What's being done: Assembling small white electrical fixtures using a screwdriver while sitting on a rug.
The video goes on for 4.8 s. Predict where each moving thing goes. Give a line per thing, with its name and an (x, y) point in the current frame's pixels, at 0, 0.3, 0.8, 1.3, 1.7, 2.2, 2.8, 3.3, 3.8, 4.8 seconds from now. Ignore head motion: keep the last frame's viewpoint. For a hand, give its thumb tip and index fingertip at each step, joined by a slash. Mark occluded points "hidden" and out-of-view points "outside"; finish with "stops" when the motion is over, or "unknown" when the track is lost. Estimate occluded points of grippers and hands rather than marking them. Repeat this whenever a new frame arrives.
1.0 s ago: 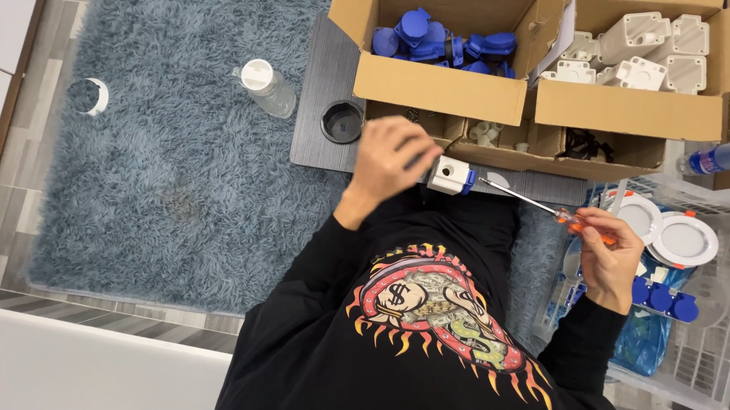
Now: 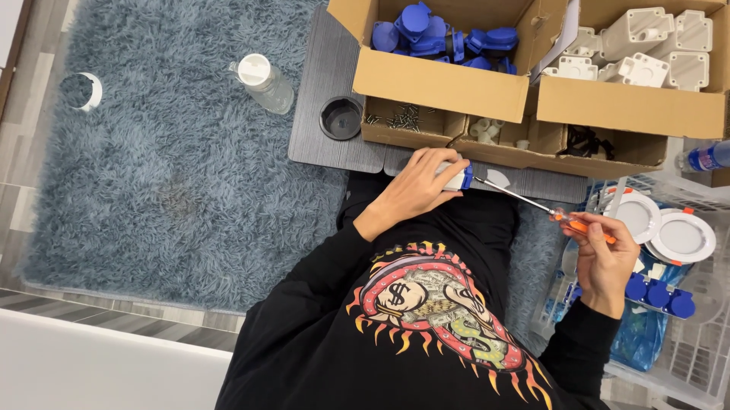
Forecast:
left hand: (457, 193)/(464, 161) (448, 192)/(463, 175) (460, 190)/(465, 172) (459, 188)/(465, 175) (460, 188)/(462, 178) (461, 189)/(464, 179) (460, 186)/(465, 177) stops
right hand: (593, 224)/(590, 217) (591, 225)/(588, 218) (581, 221)/(579, 215) (582, 218)/(579, 213) (582, 217)/(578, 214) (574, 211)/(566, 209) (575, 216)/(560, 207) (565, 228)/(572, 216) (568, 222)/(574, 212) (569, 209)/(556, 215)

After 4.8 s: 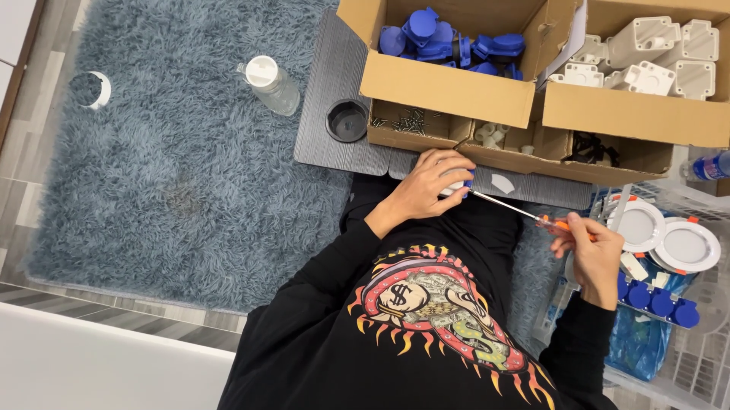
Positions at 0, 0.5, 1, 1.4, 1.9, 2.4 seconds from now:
right hand: (573, 215)/(560, 221) (579, 215)/(559, 224) (567, 231)/(571, 214) (572, 230)/(579, 219) (573, 224)/(573, 215) (574, 220)/(570, 214)

